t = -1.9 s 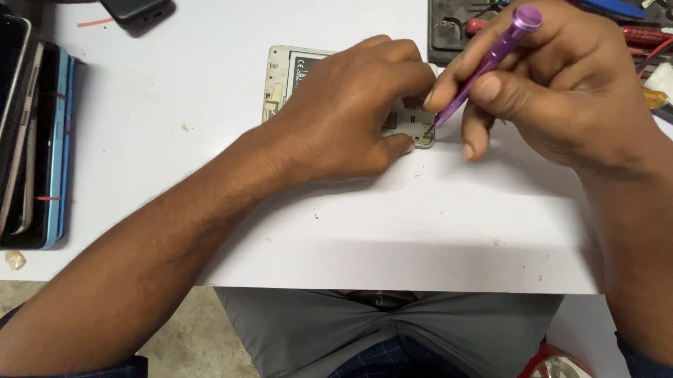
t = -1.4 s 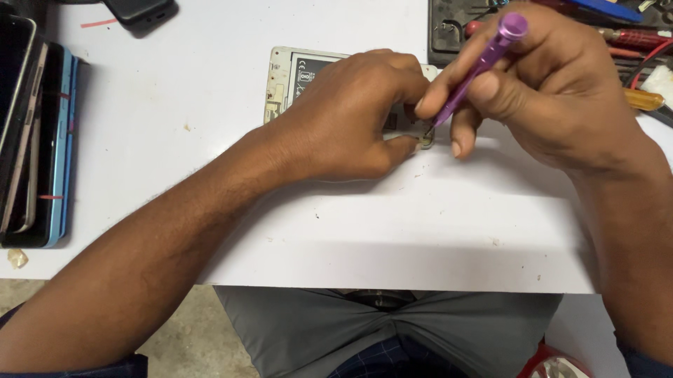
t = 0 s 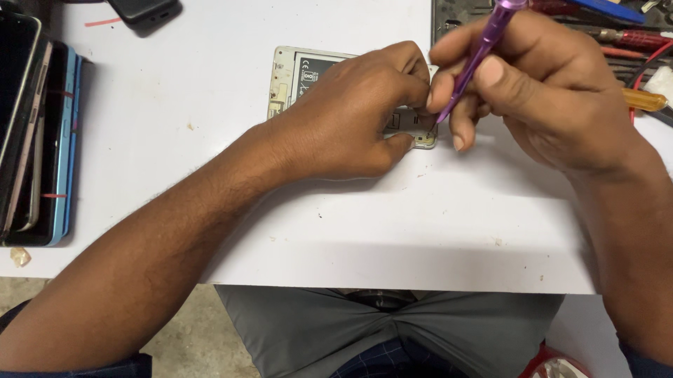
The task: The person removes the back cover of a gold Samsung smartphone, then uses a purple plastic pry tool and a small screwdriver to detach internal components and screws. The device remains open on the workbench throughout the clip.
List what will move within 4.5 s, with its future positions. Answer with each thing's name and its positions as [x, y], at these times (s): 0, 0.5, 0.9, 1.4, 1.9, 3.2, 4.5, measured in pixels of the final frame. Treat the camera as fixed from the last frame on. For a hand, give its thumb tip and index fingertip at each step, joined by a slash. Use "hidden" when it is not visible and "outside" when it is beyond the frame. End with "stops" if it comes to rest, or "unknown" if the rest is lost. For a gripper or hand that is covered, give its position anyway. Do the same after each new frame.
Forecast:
white Samsung smartphone with exposed battery: [353, 98] [354, 98] [354, 98] [354, 97] [353, 97] [354, 98] [354, 115]
purple precision screwdriver: [473, 63] [477, 63] [477, 63] [476, 63] [475, 62] [482, 53] [482, 18]
left hand: [405, 140]/[417, 123] [408, 141]/[418, 127] [406, 140]/[419, 125] [405, 140]/[418, 127] [405, 140]/[418, 129] [391, 92]/[407, 76] [370, 86]/[389, 65]
right hand: [490, 68]/[452, 57] [496, 68]/[465, 60] [496, 59]/[466, 54] [501, 50]/[470, 51] [496, 55]/[468, 55] [475, 73]/[472, 63] [485, 27]/[480, 28]

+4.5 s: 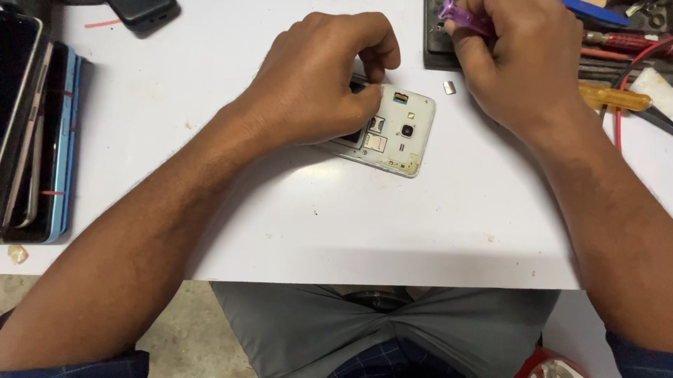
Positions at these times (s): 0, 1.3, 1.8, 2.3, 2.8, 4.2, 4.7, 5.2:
purple precision screwdriver: [473, 22] [486, 49] [484, 49] [465, 50] [474, 49] stops
right hand: [476, 30]/[471, 31] [483, 49]/[466, 55] [463, 56]/[465, 46] [460, 52]/[458, 45] [476, 38]/[470, 27] [503, 20]/[465, 40] [476, 36]/[466, 30] [481, 37]/[467, 25]

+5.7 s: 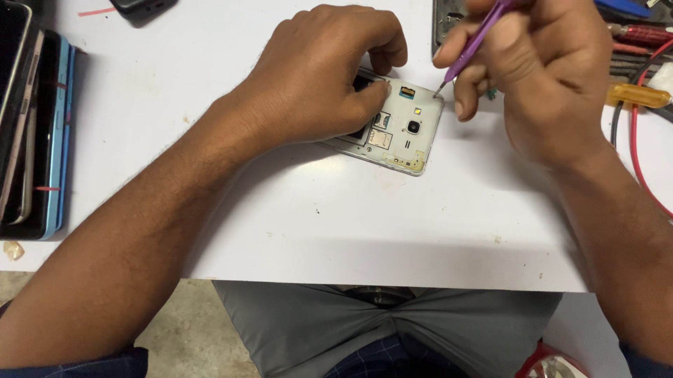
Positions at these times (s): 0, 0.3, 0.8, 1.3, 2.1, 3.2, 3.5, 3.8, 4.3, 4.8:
purple precision screwdriver: [477, 39] [480, 38] [487, 40] [484, 38] [480, 39] [490, 46] [470, 76] [456, 78] [504, 8] [502, 17]
left hand: [378, 81]/[389, 63] [379, 80]/[389, 63] [377, 82]/[388, 65] [379, 80]/[389, 64] [378, 80]/[388, 64] [372, 82]/[386, 65] [374, 83]/[389, 66] [376, 83]/[389, 67] [374, 76]/[388, 60] [348, 83]/[363, 39]
right hand: [502, 23]/[478, 23] [509, 18]/[477, 26] [499, 26]/[480, 24] [496, 25]/[478, 16] [518, 9]/[478, 26] [449, 72]/[461, 54] [439, 101]/[461, 82] [441, 97]/[457, 81] [491, 11]/[489, 19] [488, 16]/[487, 26]

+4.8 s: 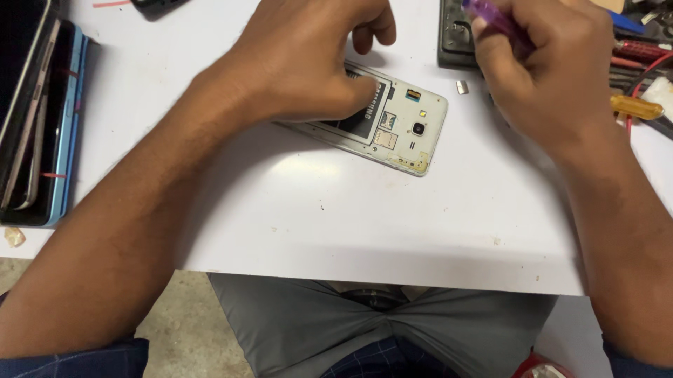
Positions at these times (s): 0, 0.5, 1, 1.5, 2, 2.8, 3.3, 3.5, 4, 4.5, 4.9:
white Samsung smartphone with exposed battery: [362, 112] [361, 110] [363, 106] [363, 106] [363, 106] [363, 106] [365, 111] [361, 119] [329, 92] [350, 99] [356, 94]
purple precision screwdriver: [507, 27] [478, 78] [577, 37] [563, 91] [541, 74] [535, 66] [568, 43] [575, 35] [565, 36] [569, 32] [574, 28]
left hand: [355, 85]/[373, 43] [338, 119]/[358, 47] [333, 53]/[351, 23] [338, 20]/[349, 16] outside outside [384, 126]/[390, 52] [381, 163]/[393, 80] [367, 47]/[278, 15] [375, 80]/[325, 10] [371, 61]/outside
right hand: [494, 26]/[492, 35] [450, 81]/[444, 65] [537, 28]/[505, 48] [631, 39]/[544, 79] [596, 31]/[543, 58] [579, 36]/[532, 51] [572, 13]/[526, 46] [574, 3]/[523, 34] [565, 1]/[516, 31] outside/[518, 32] [560, 7]/[543, 30]

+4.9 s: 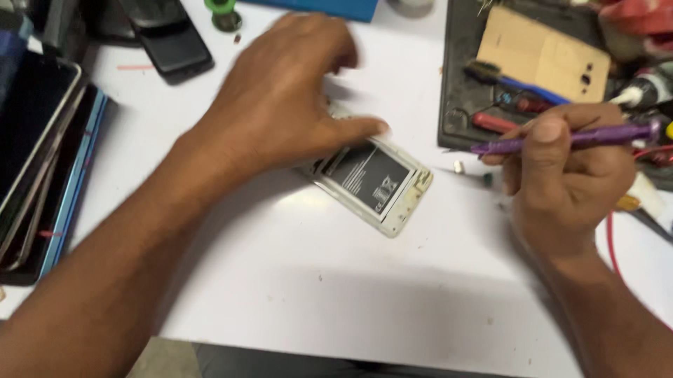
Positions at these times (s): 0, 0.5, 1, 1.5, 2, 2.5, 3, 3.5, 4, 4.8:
white Samsung smartphone with exposed battery: [357, 168] [360, 174] [366, 170] [369, 166] stops
purple precision screwdriver: [563, 141] [536, 144] [519, 174] [502, 179] [499, 181] [490, 194] [486, 183] [493, 182] [506, 173] [514, 200]
left hand: [374, 141]/[349, 69] [368, 234]/[395, 154] [380, 229]/[393, 145] [388, 226]/[395, 139] [388, 225]/[394, 139] [387, 225]/[395, 138] [388, 224]/[390, 137] [387, 225]/[390, 136] [394, 220]/[396, 136] [396, 223]/[396, 156]
right hand: [550, 125]/[534, 134] [507, 147]/[509, 144] [488, 184]/[489, 176] [462, 197]/[474, 190] [462, 200]/[474, 190] [440, 221]/[453, 196] [456, 197]/[465, 169] [473, 195]/[471, 183] [492, 176]/[509, 170] [499, 219]/[518, 220]

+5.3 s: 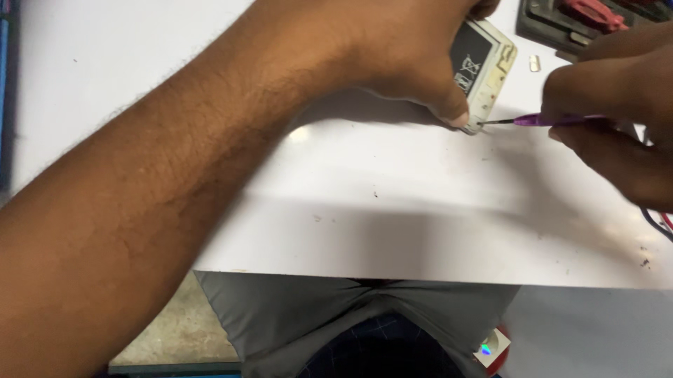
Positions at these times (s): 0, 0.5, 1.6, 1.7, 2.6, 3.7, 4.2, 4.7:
white Samsung smartphone with exposed battery: [436, 55] [423, 48] [416, 62] [418, 60] [423, 55] [429, 52] [427, 41] [425, 39]
black and orange screwdriver: hidden hidden outside outside [639, 100] [592, 113] [602, 111] [601, 110]
left hand: [463, 130]/[459, 36] [445, 129]/[463, 9] [434, 134]/[462, 20] [437, 130]/[464, 15] [443, 129]/[456, 18] [449, 130]/[461, 15] [446, 118]/[447, 43] [447, 117]/[457, 44]
right hand: [563, 136]/[548, 131] [546, 127]/[565, 111] [658, 116]/[669, 101] outside/[668, 101] [659, 98]/[672, 77] [606, 126]/[651, 105] [590, 102]/[585, 112] [561, 117]/[566, 123]

